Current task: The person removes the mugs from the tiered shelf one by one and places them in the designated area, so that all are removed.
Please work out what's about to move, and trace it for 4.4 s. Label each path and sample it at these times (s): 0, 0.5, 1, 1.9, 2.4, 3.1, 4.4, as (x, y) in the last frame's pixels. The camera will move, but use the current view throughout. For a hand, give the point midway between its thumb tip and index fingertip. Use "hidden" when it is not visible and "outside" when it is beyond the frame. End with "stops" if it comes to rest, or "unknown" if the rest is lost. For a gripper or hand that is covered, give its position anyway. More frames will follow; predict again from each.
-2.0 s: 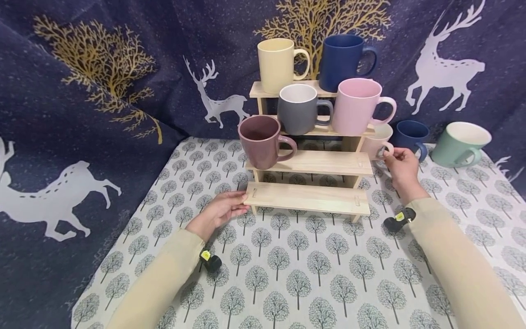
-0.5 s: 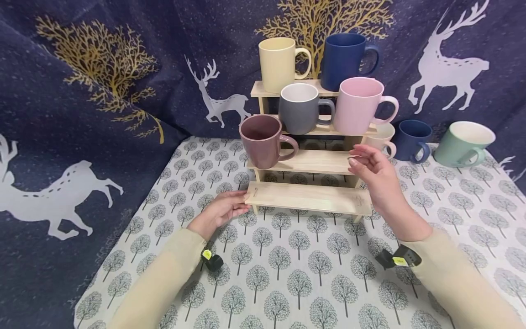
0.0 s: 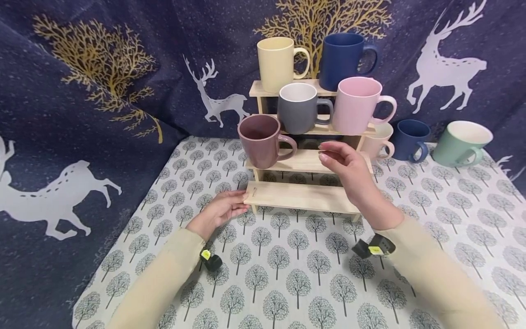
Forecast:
mauve mug: (260, 141) (260, 141) (260, 141) (262, 141) (263, 148) (278, 155) (380, 163)
right hand: (319, 151) (300, 147) (291, 144) (290, 148) (294, 153) (312, 162) (423, 174)

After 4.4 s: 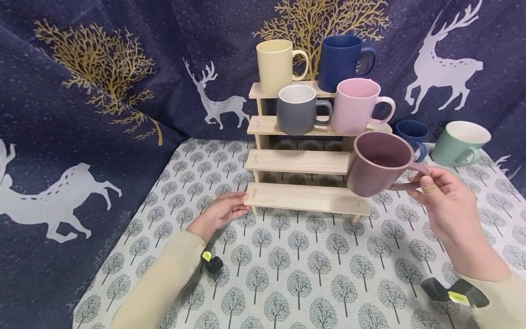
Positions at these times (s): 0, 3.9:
mauve mug: (379, 164) (447, 165)
right hand: (421, 173) (479, 181)

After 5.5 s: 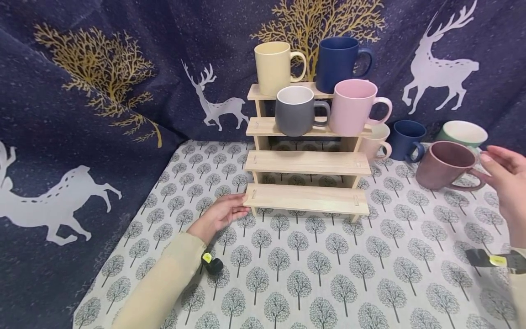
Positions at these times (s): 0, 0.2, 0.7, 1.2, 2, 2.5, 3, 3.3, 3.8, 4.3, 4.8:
tall pink mug: (352, 107) (352, 107) (352, 107) (352, 107) (354, 108) (357, 108) (376, 108) (394, 118) (410, 135) (409, 153) (399, 163)
right hand: (486, 152) (463, 139) (403, 114) (384, 105) (384, 107) (389, 108) (411, 112) (433, 123) (452, 142) (449, 162) (432, 173)

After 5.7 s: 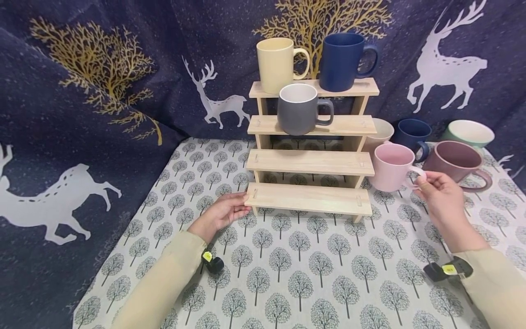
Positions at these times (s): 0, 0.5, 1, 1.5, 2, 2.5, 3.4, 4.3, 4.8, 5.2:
tall pink mug: (391, 167) (386, 168) (382, 167) (381, 167) (381, 166) (381, 167) (389, 156) stops
right hand: (420, 176) (413, 176) (406, 175) (402, 178) (399, 179) (398, 178) (379, 130) (325, 106) stops

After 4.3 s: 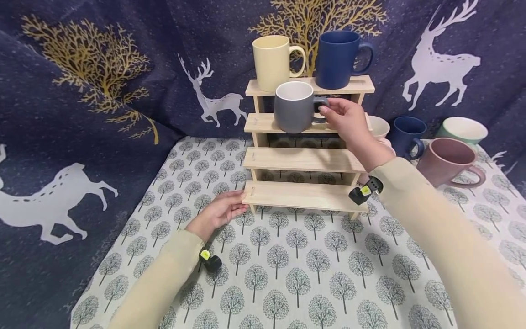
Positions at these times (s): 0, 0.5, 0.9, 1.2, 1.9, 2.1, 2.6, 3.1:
gray mug with white interior: (293, 107) (294, 107) (295, 107) (296, 107) (305, 106) (310, 108) (343, 117) (379, 127)
right hand: (321, 104) (322, 104) (322, 106) (323, 107) (336, 108) (344, 110) (382, 120) (418, 132)

